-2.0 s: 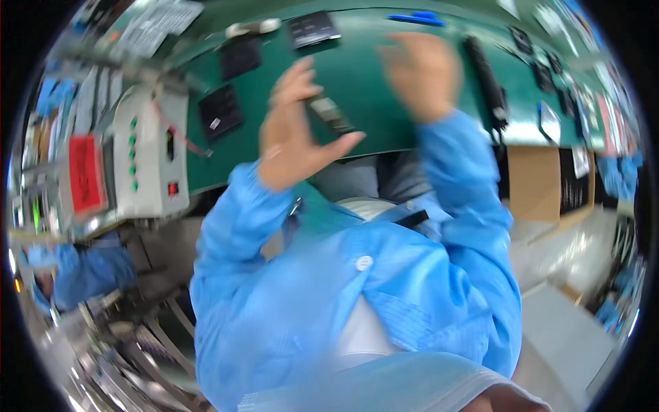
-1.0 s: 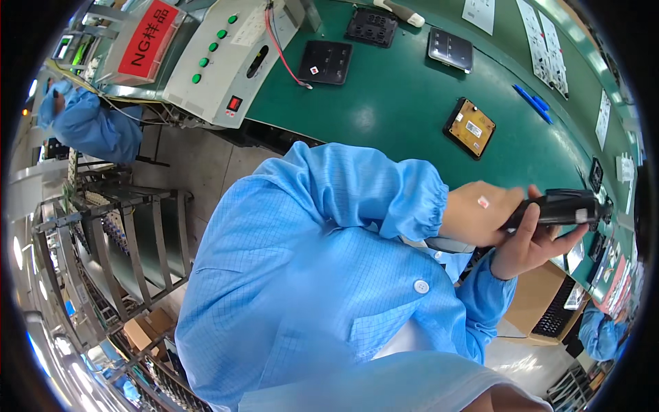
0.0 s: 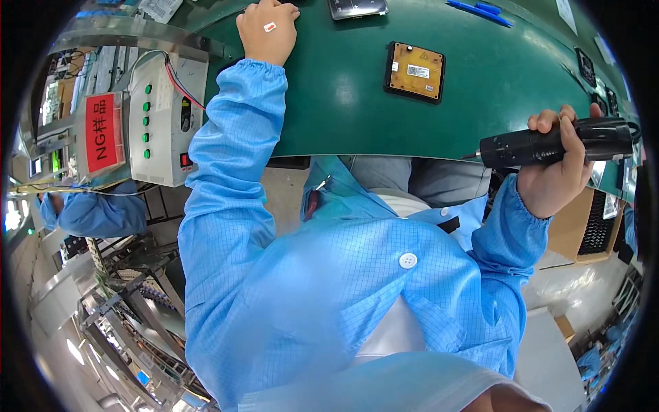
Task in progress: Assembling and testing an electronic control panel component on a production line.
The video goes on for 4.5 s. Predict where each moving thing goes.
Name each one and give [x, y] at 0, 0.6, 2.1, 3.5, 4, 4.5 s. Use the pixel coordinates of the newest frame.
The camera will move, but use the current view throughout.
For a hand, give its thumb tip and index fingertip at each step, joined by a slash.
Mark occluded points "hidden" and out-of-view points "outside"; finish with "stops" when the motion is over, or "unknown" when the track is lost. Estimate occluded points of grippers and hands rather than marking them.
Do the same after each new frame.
black electric screwdriver: [551, 143] [533, 150] [532, 96] [571, 133] [555, 138] [553, 138]
left hand: [296, 16]/[294, 11] [423, 110]/[429, 120] [425, 107]/[436, 92] [252, 38]/[247, 38] [222, 49]/[220, 51] [278, 30]/[278, 22]
right hand: [564, 126]/[583, 103] [598, 168]/[581, 150] [503, 63]/[559, 58] [579, 107]/[610, 103] [572, 125]/[603, 117] [581, 132]/[615, 124]

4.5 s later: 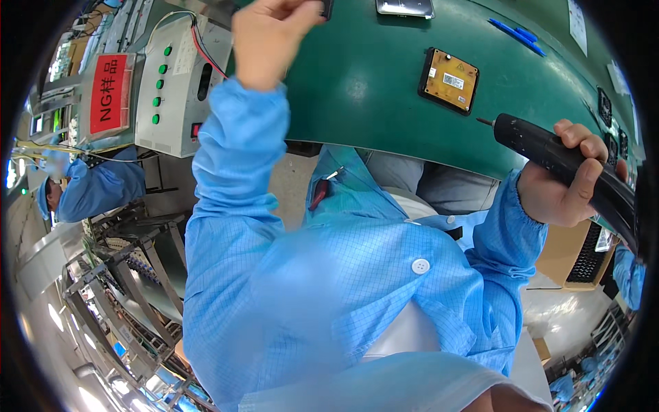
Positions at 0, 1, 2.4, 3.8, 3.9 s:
black electric screwdriver: [568, 167] [565, 172] [576, 97] [523, 37] [523, 37]
left hand: [316, 12]/[316, 3] [442, 86]/[443, 72] [462, 57]/[458, 52] [437, 67]/[437, 45] [437, 67]/[436, 46]
right hand: [598, 169]/[627, 167] [602, 212]/[620, 205] [585, 72]/[602, 80] outside outside

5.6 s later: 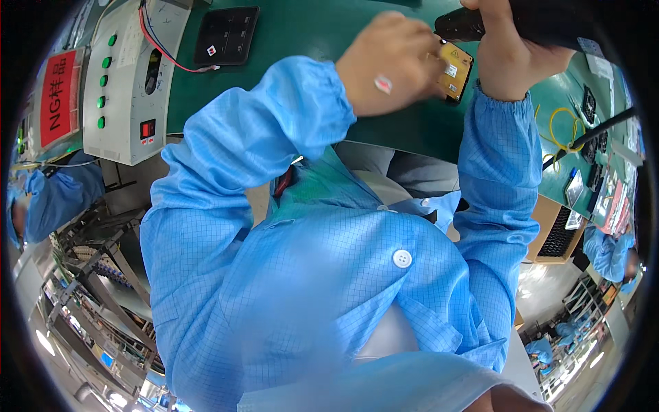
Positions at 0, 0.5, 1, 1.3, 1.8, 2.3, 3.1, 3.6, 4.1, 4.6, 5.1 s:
black control panel with yellow circuit board: [452, 71] [447, 68] [429, 87] [419, 112] [214, 131] [189, 139] [193, 123] [203, 100] [221, 90] [220, 87] [216, 87]
black electric screwdriver: [530, 23] [531, 18] [586, 109] [569, 118] [549, 127] stops
red test cable with white connector: [165, 53] [165, 53] [165, 53] [165, 53] [165, 53] [171, 60] [180, 54] [191, 38] [202, 33] [202, 28] [205, 25]
left hand: [439, 76]/[436, 56] [428, 91]/[443, 74] [409, 128]/[429, 101] [395, 151]/[396, 147] [206, 155]/[190, 133] [192, 147]/[177, 145] [196, 127]/[184, 120] [161, 140]/[152, 124] [146, 135]/[110, 145] [187, 148]/[142, 151] [176, 130]/[160, 88]
right hand: outside outside [587, 97]/[611, 111] [586, 138]/[575, 118] [284, 35]/[286, 20] [203, 90]/[194, 79] [212, 92]/[202, 83] [225, 74]/[216, 73] [233, 70]/[222, 64] [230, 70]/[221, 61] [237, 67]/[227, 59]

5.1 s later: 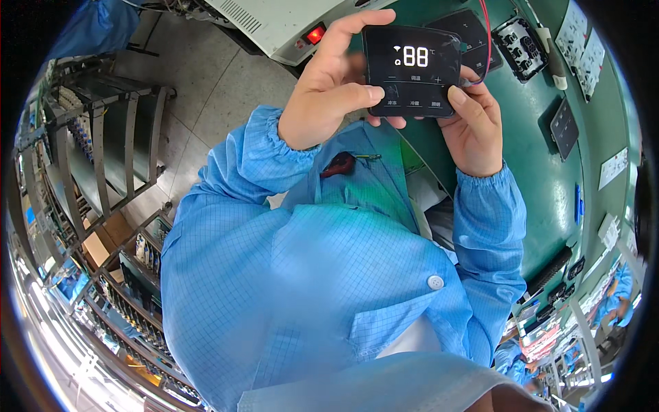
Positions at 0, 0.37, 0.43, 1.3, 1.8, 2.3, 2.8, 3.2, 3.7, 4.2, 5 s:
black control panel with yellow circuit board: [412, 71] [420, 75] stops
red test cable with white connector: [489, 43] [495, 46] [495, 46] [498, 51] stops
left hand: [385, 88]/[378, 15] [394, 81]/[394, 13] [395, 83]/[395, 14] [396, 84]/[399, 16] [398, 84]/[399, 18] [396, 82]/[400, 16] [396, 84]/[399, 18] [396, 84]/[400, 18] [395, 84]/[399, 19] [401, 82]/[399, 19] [406, 76]/[390, 23]
right hand: [456, 89]/[441, 62] [468, 89]/[438, 66] [467, 88]/[437, 65] [480, 78]/[435, 61] [477, 80]/[434, 63] [479, 79]/[435, 62] [480, 82]/[436, 62] [479, 81]/[437, 62] [479, 81]/[436, 63] [477, 81]/[434, 63] [465, 86]/[433, 67]

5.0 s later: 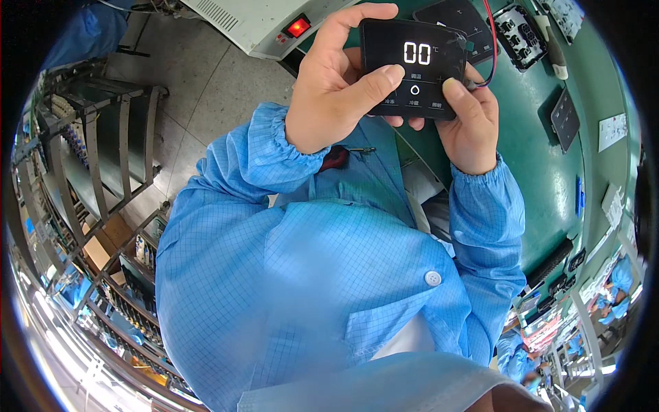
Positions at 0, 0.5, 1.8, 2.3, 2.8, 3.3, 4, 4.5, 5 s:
black control panel with yellow circuit board: [413, 68] [421, 73] [405, 59] [402, 62] [413, 60] [413, 68] [385, 151] [533, 214] [545, 227]
red test cable with white connector: [494, 43] [500, 45] [490, 44] [489, 46] [505, 36] [509, 26] [515, 13] [519, 31] [519, 31]
blue marker pen: [579, 198] [579, 198] [579, 198] [579, 198] [579, 198] [579, 198] [579, 198] [577, 180] [591, 223]
left hand: [395, 67]/[377, 11] [413, 94]/[390, 18] [414, 92]/[374, 7] [415, 90]/[369, 9] [319, 41]/[266, 3] [298, 20]/outside [363, 154]/[408, 85] [497, 208]/[535, 171] [570, 201]/[571, 194]
right hand: [460, 76]/[425, 56] [444, 82]/[431, 61] [421, 94]/[420, 64] [435, 93]/[423, 58] [450, 73]/[429, 58] [430, 65]/[410, 53] [476, 29]/[467, 28] [579, 182]/[578, 183] [594, 230]/[593, 229]

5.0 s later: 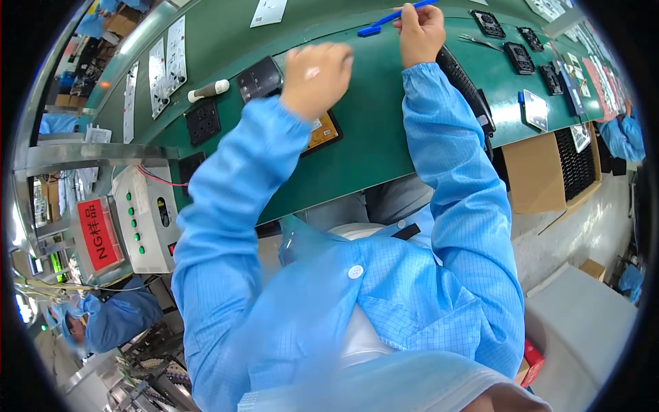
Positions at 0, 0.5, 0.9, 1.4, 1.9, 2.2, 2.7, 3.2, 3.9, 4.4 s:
black control panel with yellow circuit board: [320, 132] [320, 132] [320, 132] [320, 132] [309, 127] stops
blue marker pen: [402, 13] [413, 12] [403, 15] [385, 21] [398, 52] [375, 92] [381, 102] [383, 97] [382, 100] [387, 109]
blue pen cap: [369, 31] [361, 33] [363, 38] [365, 44] [433, 59] [408, 86] [412, 88] [413, 81] [412, 83] [420, 101]
left hand: [349, 62]/[344, 58] [358, 41]/[351, 33] [362, 48]/[353, 41] [365, 52]/[365, 48] [331, 128]/[331, 112] [327, 147]/[330, 130] stops
right hand: [409, 8]/[412, 9] [422, 6]/[426, 2] [411, 7]/[417, 2] [387, 14]/[378, 9] [380, 34]/[367, 32] [337, 85]/[349, 92] [346, 95]/[363, 107] [348, 93]/[365, 106] [347, 94]/[363, 107] [354, 111]/[364, 113]

